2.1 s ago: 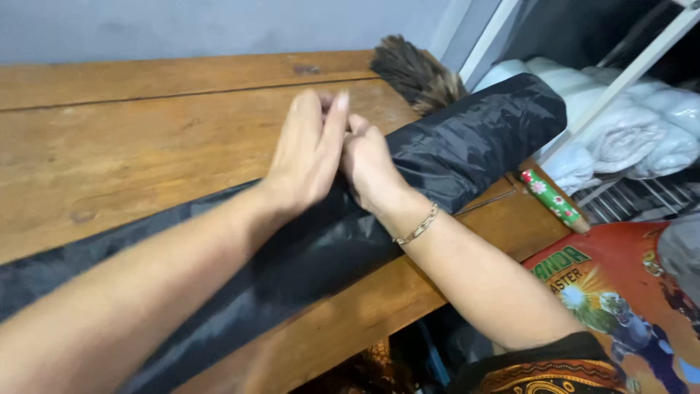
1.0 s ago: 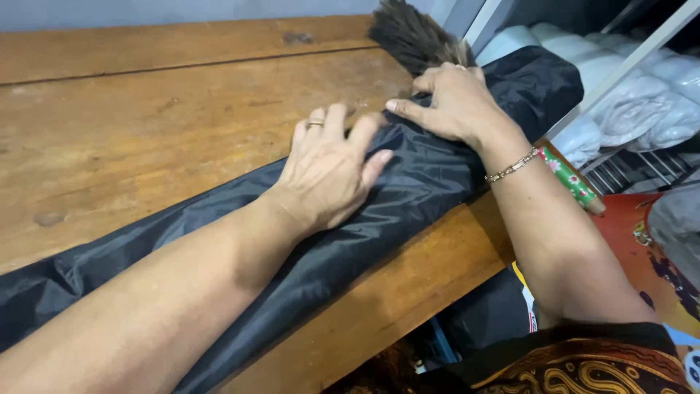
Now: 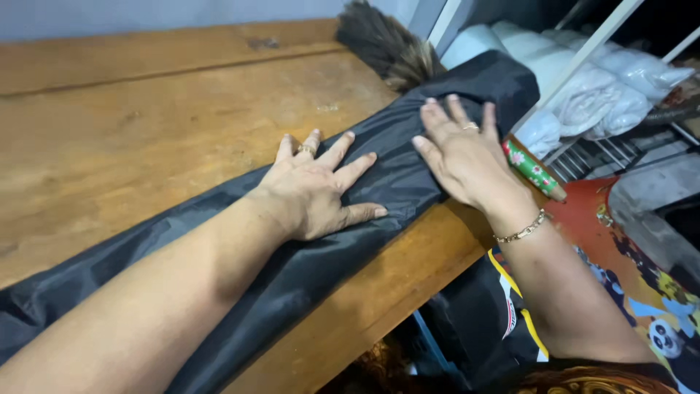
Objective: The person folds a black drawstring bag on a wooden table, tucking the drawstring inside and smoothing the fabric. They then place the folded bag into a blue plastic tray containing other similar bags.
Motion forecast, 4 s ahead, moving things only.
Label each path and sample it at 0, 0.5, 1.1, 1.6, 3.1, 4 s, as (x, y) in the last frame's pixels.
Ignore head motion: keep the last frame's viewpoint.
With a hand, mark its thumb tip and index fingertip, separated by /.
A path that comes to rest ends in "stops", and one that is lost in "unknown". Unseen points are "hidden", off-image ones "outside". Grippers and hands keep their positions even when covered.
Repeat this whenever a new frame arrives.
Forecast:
black nylon fabric bag with yellow and silver stripes: (317, 257) (310, 251) (324, 248) (350, 230) (183, 270) (187, 306)
left hand: (387, 210)/(376, 154) (382, 208)/(372, 155) (386, 208)/(377, 148) (386, 207)/(371, 145) (261, 147)/(230, 163) (231, 186)/(202, 183)
right hand: (416, 141)/(423, 108) (484, 151)/(478, 166) (410, 143)/(420, 122) (412, 161)/(432, 127) (274, 285)/(220, 239) (228, 297)/(213, 291)

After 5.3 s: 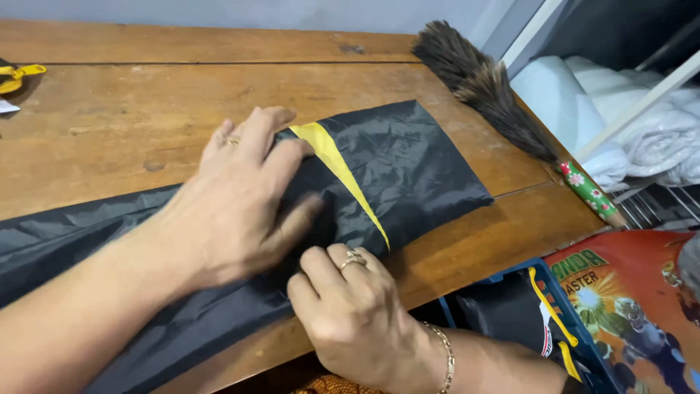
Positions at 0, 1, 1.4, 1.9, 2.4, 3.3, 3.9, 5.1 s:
black nylon fabric bag with yellow and silver stripes: (301, 224) (316, 226) (308, 232) (311, 230) (317, 233) (315, 228) (307, 229) (301, 231)
left hand: (319, 205)/(306, 152) (316, 276)/(327, 175) (313, 278)/(328, 181) (318, 276)/(326, 176) (317, 268)/(325, 178) (317, 271)/(325, 181) (317, 267)/(321, 178) (313, 271)/(304, 172)
right hand: (308, 282)/(316, 309) (413, 244)/(436, 256) (455, 251)/(454, 253) (363, 187)/(363, 132) (368, 175)/(366, 132) (384, 107)/(425, 116) (388, 121)/(420, 140) (324, 230)/(332, 160)

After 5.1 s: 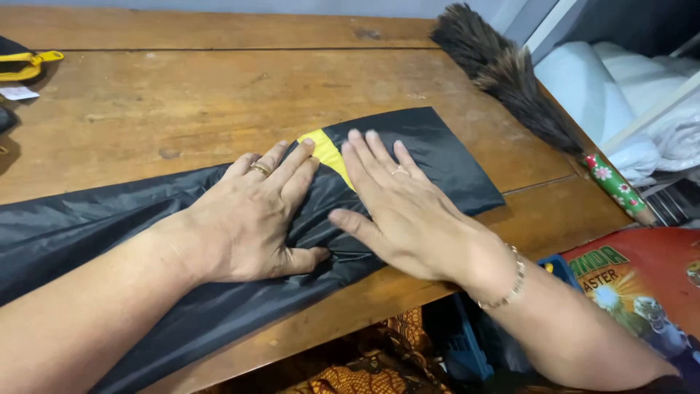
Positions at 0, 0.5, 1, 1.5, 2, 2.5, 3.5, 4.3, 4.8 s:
black nylon fabric bag with yellow and silver stripes: (312, 219) (241, 241) (164, 288) (128, 288) (109, 290) (134, 300) (178, 280) (134, 318) (134, 305)
left hand: (324, 259)/(315, 159) (326, 259)/(314, 157) (238, 285)/(254, 151) outside outside (138, 247)/(79, 237) (132, 223)/(147, 128) (109, 234)/(95, 235) outside
right hand: (335, 217)/(344, 146) (308, 282)/(327, 185) (200, 358)/(209, 237) (219, 344)/(216, 262) (221, 353)/(138, 322) (217, 320)/(211, 261) (267, 274)/(240, 256) outside/(148, 310) (206, 389)/(163, 293)

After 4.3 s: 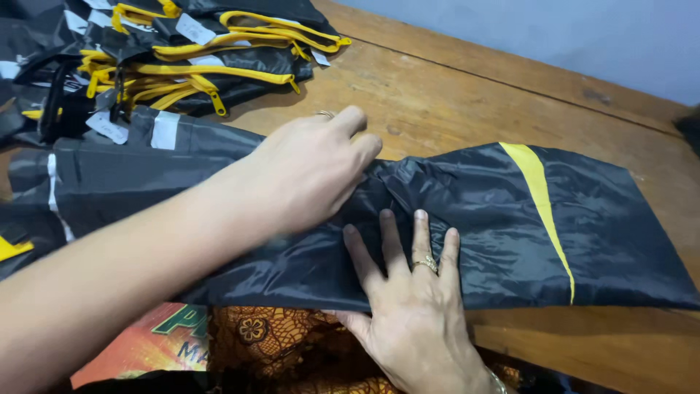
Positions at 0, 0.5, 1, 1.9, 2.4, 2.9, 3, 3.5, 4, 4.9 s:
black nylon fabric bag with yellow and silver stripes: (339, 230) (333, 223) (338, 216) (377, 202) (612, 171) (558, 240) (558, 233) (475, 218) (582, 216) (570, 221)
left hand: (361, 166)/(352, 163) (226, 313)/(226, 309) (192, 267)/(178, 221) (247, 235)/(172, 185) (675, 157)/(619, 84) outside outside/(690, 159) (400, 242)/(411, 253) (518, 222)/(540, 171) (571, 196)/(527, 166)
right hand: (331, 316)/(348, 230) (337, 314)/(361, 224) (344, 316)/(330, 247) (333, 316)/(334, 244) (358, 315)/(385, 247) (438, 308)/(433, 306) (469, 319)/(447, 301) (532, 354)/(518, 335) (570, 352)/(589, 302) (564, 340)/(568, 293)

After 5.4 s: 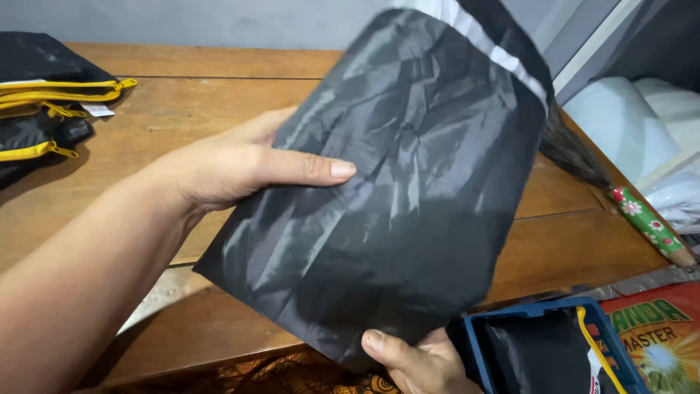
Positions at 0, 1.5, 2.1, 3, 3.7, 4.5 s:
black nylon fabric bag with yellow and silver stripes: (388, 186) (355, 208) (356, 222) (362, 230) (359, 228) (372, 192)
left hand: (343, 174)/(368, 143) (336, 163)/(331, 128) (339, 192)/(311, 175) (348, 187)/(312, 173) (349, 155)/(323, 170) (382, 118)/(373, 104)
right hand: (374, 336)/(392, 272) (401, 180)/(397, 166) (424, 167)/(420, 154) (430, 348)/(439, 354) (402, 212)/(402, 168) (430, 151)/(427, 106)

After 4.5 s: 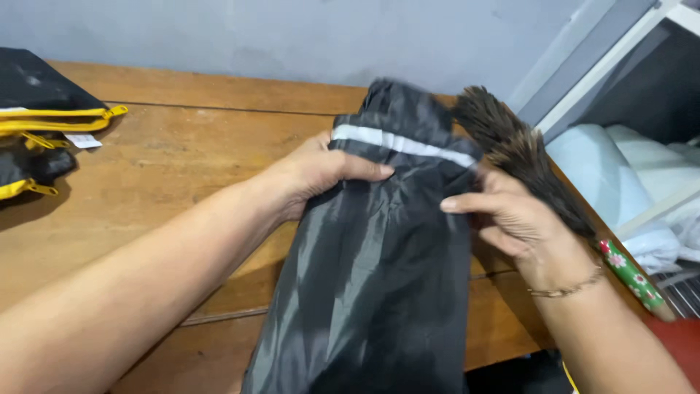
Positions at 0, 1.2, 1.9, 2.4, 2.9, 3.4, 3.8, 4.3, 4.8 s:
black nylon fabric bag with yellow and silver stripes: (377, 246) (316, 240) (314, 251) (311, 246) (304, 269) (295, 263) (310, 255) (286, 285) (267, 297)
left hand: (395, 179)/(383, 159) (303, 380)/(324, 349) outside/(350, 392) outside/(355, 369) outside/(364, 360) (338, 362)/(263, 369) (285, 313)/(268, 304) (218, 310)/(206, 296) (212, 335)/(188, 318)
right hand: (437, 208)/(432, 159) (421, 371)/(396, 318) (385, 337)/(356, 280) (362, 323)/(352, 267) outside/(329, 327) (389, 301)/(372, 234) (381, 298)/(367, 239) (360, 345)/(334, 297) outside/(280, 373)

